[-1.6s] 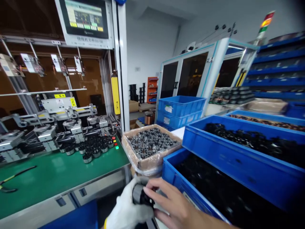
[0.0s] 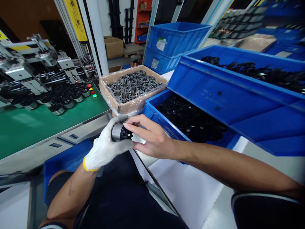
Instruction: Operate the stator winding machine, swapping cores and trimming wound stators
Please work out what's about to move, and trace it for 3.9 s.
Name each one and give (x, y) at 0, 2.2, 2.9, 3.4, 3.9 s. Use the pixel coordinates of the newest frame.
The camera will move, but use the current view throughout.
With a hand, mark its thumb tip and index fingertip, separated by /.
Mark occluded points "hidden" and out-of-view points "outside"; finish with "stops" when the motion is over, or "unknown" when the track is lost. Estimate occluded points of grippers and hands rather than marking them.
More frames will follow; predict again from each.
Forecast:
steel stator core: (118, 132) (124, 121) (123, 143) (118, 137) (129, 134)
black plastic insulator cap: (126, 132) (131, 119) (124, 134) (119, 128) (129, 125)
left hand: (127, 141)/(124, 117) (134, 129)/(126, 118) (136, 151)/(131, 130) unknown
right hand: (128, 141)/(121, 126) (139, 130)/(129, 117) (129, 143)/(123, 132) (120, 141)/(123, 129) (133, 135)/(129, 122)

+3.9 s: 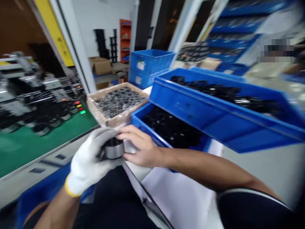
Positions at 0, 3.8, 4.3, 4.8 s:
right hand: (118, 150)/(113, 138) (151, 129)/(152, 129) (149, 124)/(148, 126) (142, 118)/(145, 115)

